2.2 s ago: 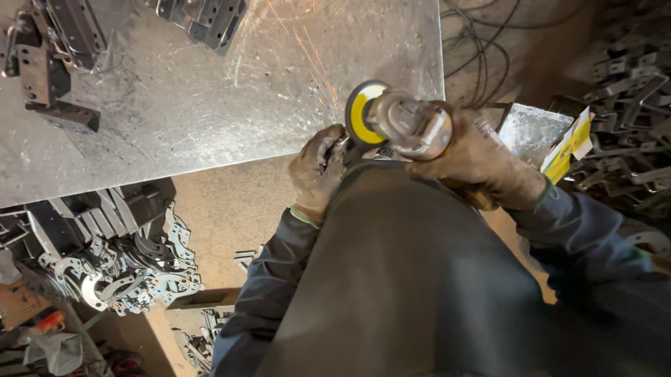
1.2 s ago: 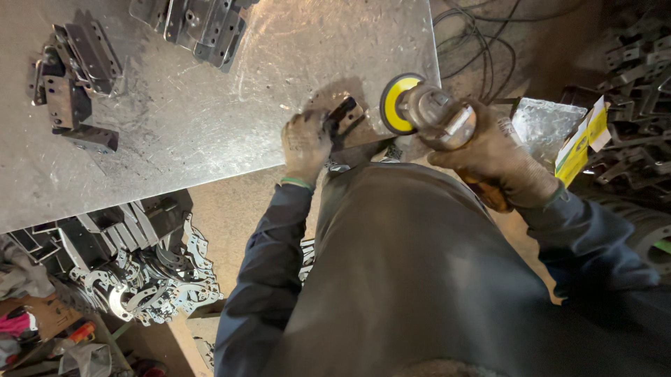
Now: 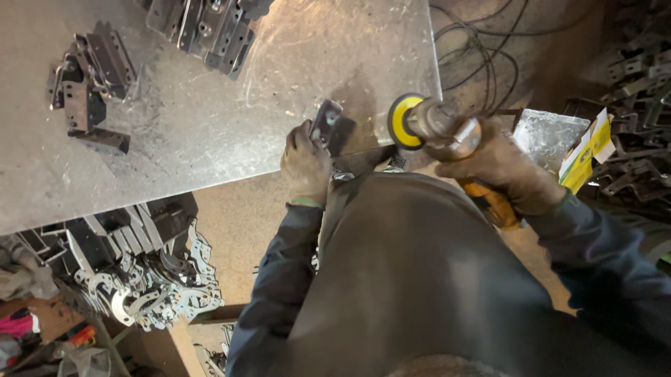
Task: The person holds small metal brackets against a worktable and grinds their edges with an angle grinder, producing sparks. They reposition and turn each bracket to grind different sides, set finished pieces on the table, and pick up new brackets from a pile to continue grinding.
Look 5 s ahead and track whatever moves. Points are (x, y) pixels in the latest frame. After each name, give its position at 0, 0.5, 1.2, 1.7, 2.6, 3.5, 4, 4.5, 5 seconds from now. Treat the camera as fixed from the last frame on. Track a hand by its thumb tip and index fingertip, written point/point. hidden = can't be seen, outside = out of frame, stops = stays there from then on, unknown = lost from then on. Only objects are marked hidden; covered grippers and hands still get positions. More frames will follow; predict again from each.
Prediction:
orange angle grinder with yellow disc: (457, 147) (461, 140) (426, 138) (446, 139) (436, 146) (444, 143) (445, 150) (457, 145) (438, 132)
small metal bracket with holes: (329, 126) (333, 126) (338, 125) (322, 133) (350, 138) (358, 145) (342, 139) (324, 131) (347, 132)
left hand: (316, 139)/(307, 122) (316, 116)/(308, 114) (329, 127)/(331, 123) (310, 136)/(289, 123) (337, 149)/(337, 131) (341, 159)/(342, 139) (332, 149)/(323, 133) (320, 134)/(307, 122) (338, 133)/(332, 119)
right hand: (437, 171)/(436, 136) (439, 167)/(440, 127) (416, 169)/(424, 108) (430, 166)/(446, 115) (428, 178)/(437, 116) (432, 176)/(432, 127) (430, 179)/(426, 132) (438, 174)/(435, 137) (419, 164)/(428, 113)

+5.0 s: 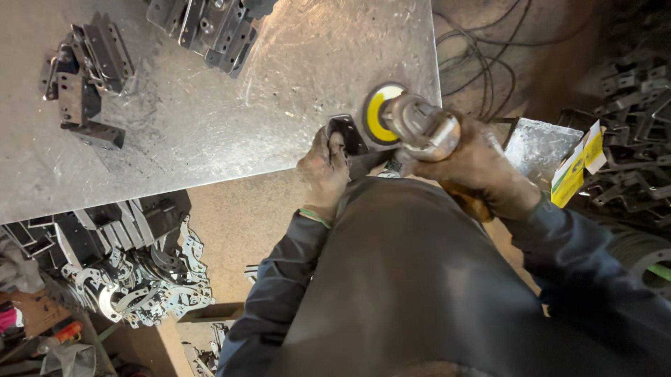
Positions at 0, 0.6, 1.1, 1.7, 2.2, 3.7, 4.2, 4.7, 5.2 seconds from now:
orange angle grinder with yellow disc: (433, 140) (420, 159) (444, 150) (403, 138) (373, 135) (327, 39) (346, 61) (321, 62) (321, 63)
small metal bracket with holes: (344, 136) (313, 126) (292, 167) (238, 180) (212, 163) hidden hidden hidden hidden
left hand: (335, 137)/(330, 123) (300, 130)/(300, 121) (266, 137)/(294, 131) (203, 152)/(247, 149) (185, 129)/(216, 141) (310, 144)/(311, 101) (338, 128)/(350, 111) (326, 132)/(297, 104) (325, 120)/(287, 91)
right hand: (414, 171)/(424, 121) (409, 187)/(406, 139) (428, 177)/(424, 147) (386, 161)/(388, 133) (356, 157)/(362, 129) (299, 13)/outside (336, 38)/(330, 21) (317, 97)/(319, 85) (332, 111)/(336, 92)

